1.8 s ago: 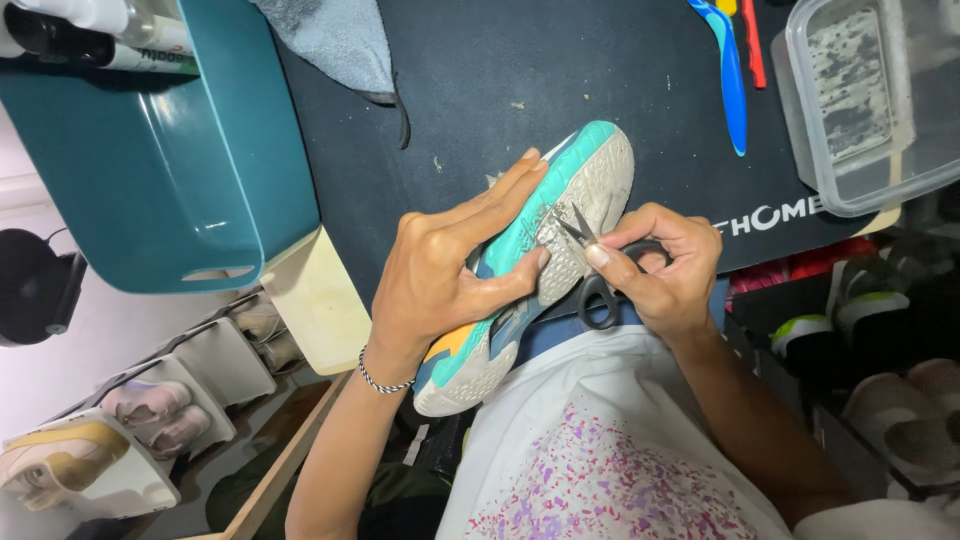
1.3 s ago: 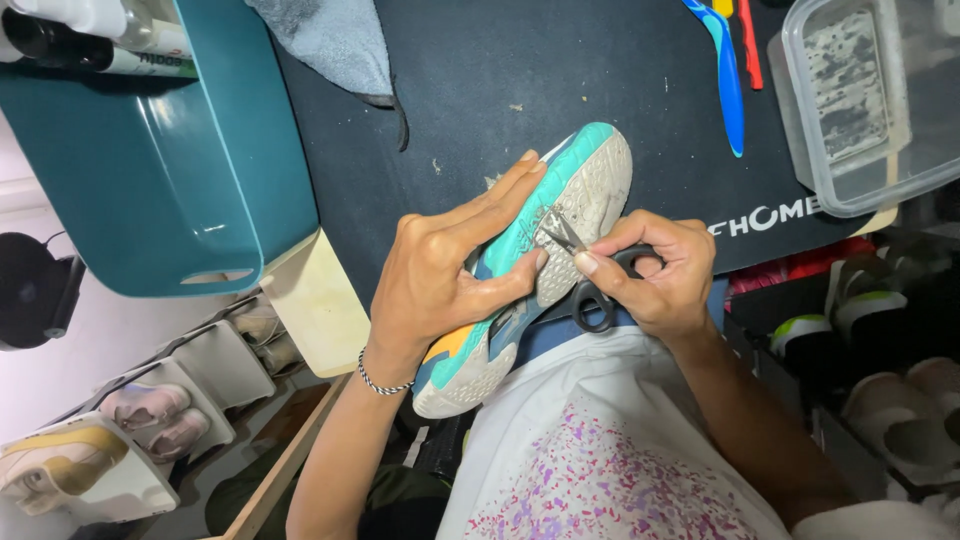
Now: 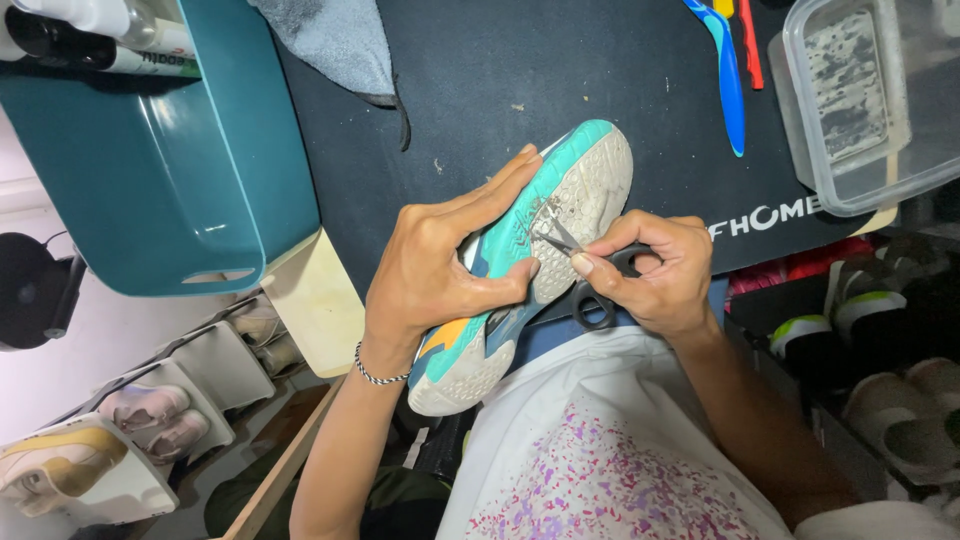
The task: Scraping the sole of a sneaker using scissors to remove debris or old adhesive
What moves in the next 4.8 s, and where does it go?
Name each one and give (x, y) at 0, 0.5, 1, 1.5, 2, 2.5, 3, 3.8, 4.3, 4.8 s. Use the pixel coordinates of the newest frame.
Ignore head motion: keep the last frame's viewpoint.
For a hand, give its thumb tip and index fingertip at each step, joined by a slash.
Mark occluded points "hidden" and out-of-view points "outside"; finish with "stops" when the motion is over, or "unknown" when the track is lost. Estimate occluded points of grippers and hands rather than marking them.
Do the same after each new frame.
black-handled scissors: (594, 270) (593, 276) (590, 276) (599, 295) (586, 286) (590, 286) (590, 271) (613, 270) (611, 252) (600, 257)
left hand: (525, 260)/(534, 160) (522, 260)/(535, 164) (525, 260)/(531, 162) (527, 273)/(541, 160) (505, 283)/(529, 151) (506, 278)/(536, 162) (502, 278)/(531, 159) (512, 284)/(537, 165) stops
right hand: (579, 257)/(592, 256) (574, 269)/(592, 265) (570, 266)/(589, 266) (586, 273)/(595, 279) (571, 261)/(584, 272) (574, 269)/(593, 279) (569, 264)/(585, 261) (598, 255)/(617, 263) (598, 225)/(614, 237) (590, 234)/(601, 244)

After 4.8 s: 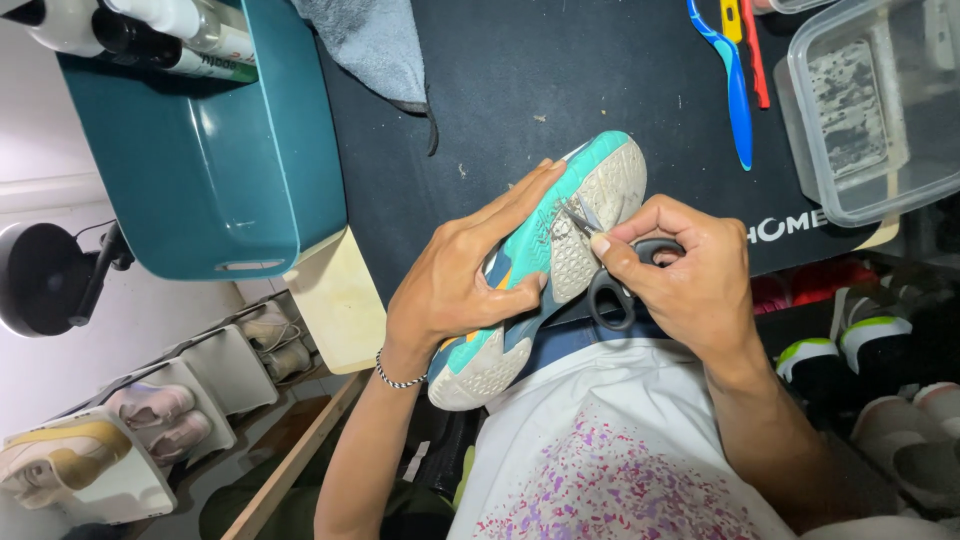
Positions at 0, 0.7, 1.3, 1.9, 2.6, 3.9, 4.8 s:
black-handled scissors: (612, 258) (612, 260) (616, 265) (606, 259) (608, 251) (600, 262) (589, 262)
left hand: (528, 277)/(559, 169) (525, 283)/(560, 169) (525, 279)/(558, 167) (524, 276)/(554, 168) (521, 279)/(557, 166) (517, 267)/(549, 161) (516, 265)/(544, 154)
right hand: (602, 236)/(613, 246) (604, 238)/(618, 248) (607, 246)/(623, 254) (596, 236)/(611, 250) (597, 230)/(612, 240) (594, 249)/(609, 253) (585, 246)/(597, 253)

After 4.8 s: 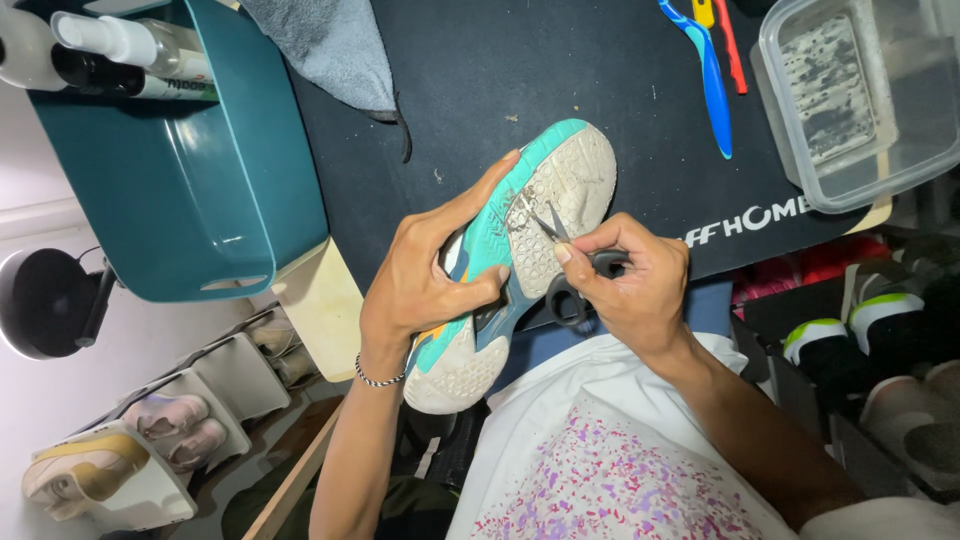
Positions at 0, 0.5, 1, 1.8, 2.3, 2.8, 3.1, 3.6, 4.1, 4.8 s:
black-handled scissors: (570, 262) (589, 268) (630, 256) (613, 258) (602, 253) (605, 253) (609, 254) (600, 251) (596, 249) (589, 246)
left hand: (491, 272)/(511, 160) (496, 272)/(513, 164) (495, 272)/(510, 160) (504, 263)/(559, 214) (503, 262)/(552, 218) (502, 260)/(549, 216) (499, 260)/(554, 213) (499, 258)/(553, 200) stops
right hand: (565, 247)/(578, 253) (576, 252)/(590, 256) (618, 240)/(630, 247) (606, 241)/(617, 249) (593, 236)/(603, 244) (601, 234)/(614, 249) (600, 236)/(613, 247) (593, 234)/(605, 246) (589, 231)/(602, 243) (583, 228)/(596, 241)

